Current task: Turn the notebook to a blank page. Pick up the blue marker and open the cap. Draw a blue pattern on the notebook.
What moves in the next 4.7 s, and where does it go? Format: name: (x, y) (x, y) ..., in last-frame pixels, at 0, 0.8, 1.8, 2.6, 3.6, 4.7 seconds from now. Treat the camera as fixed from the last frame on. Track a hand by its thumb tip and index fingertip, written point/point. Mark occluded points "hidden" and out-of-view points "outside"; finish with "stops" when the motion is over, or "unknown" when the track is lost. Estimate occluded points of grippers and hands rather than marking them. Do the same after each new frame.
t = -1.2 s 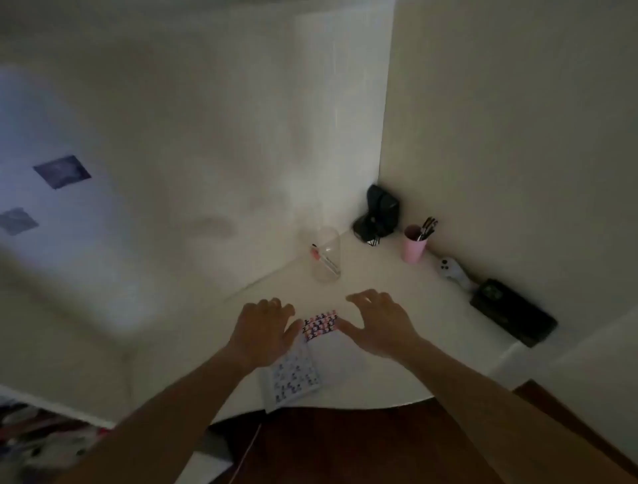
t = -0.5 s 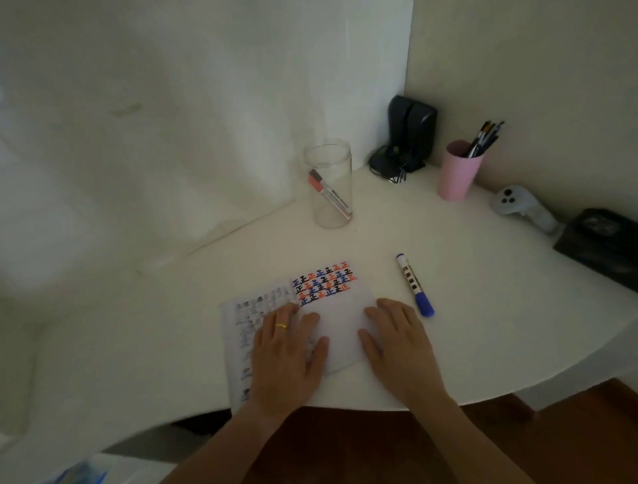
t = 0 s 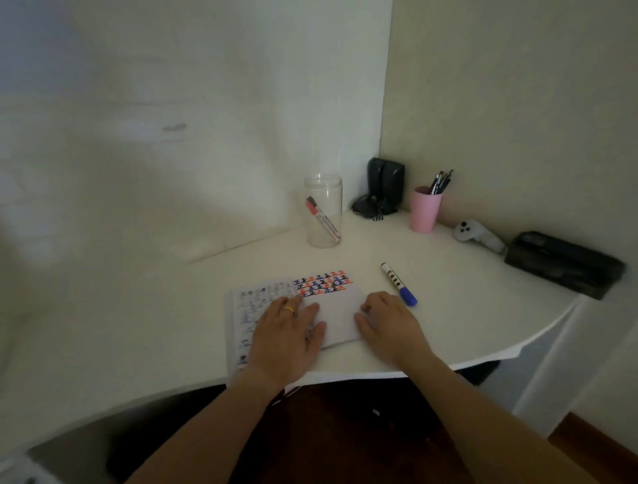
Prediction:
blue whiteboard marker: (397, 282) (393, 275) (355, 251) (380, 244) (372, 263) (370, 264)
blue marker cap: (408, 296) hidden (330, 266) (312, 259) (315, 277) (315, 278)
left hand: (321, 323)/(311, 309) (331, 323)/(319, 305) (332, 265)/(328, 265) (313, 257)/(309, 262) (319, 277)/(316, 278) (319, 276)/(316, 278)
right hand: (358, 313)/(364, 310) (393, 282)/(399, 270) (339, 254)/(332, 259) (362, 244)/(359, 248) (353, 272)/(353, 274) (349, 274)/(349, 277)

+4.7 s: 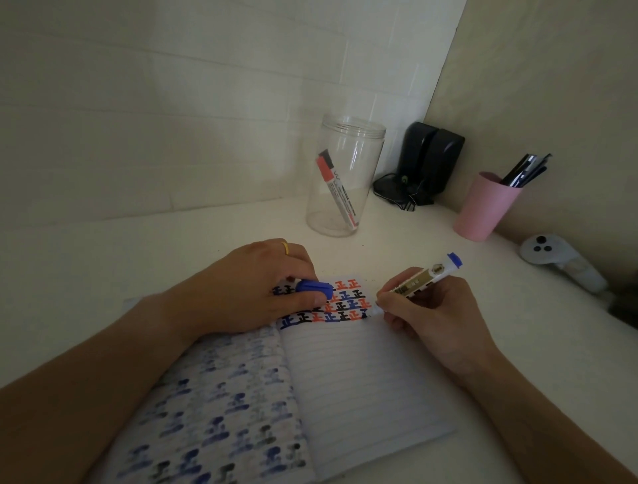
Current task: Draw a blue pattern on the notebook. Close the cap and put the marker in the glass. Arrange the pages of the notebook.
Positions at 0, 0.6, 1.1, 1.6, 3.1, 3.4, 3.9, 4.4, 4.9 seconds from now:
blue whiteboard marker: (416, 283) (431, 268) (404, 244) (376, 249) (387, 275) (401, 67) (344, 196) stops
blue marker cap: (315, 289) (315, 289) (303, 265) (302, 252) (379, 229) (442, 41) (363, 170) stops
left hand: (326, 293)/(318, 291) (326, 292)/(317, 291) (314, 262)/(307, 270) (306, 251)/(313, 245) (294, 251)/(283, 263) (289, 248)/(273, 266) (289, 250)/(272, 267) (299, 257)/(295, 254) (302, 280)/(307, 263)
right hand: (381, 297)/(381, 303) (398, 269)/(395, 273) (400, 236)/(389, 230) (379, 245)/(366, 241) (386, 240)/(379, 208) (421, 60)/(471, 19) (370, 117)/(373, 123) (354, 254)/(363, 247) (353, 294)/(354, 281)

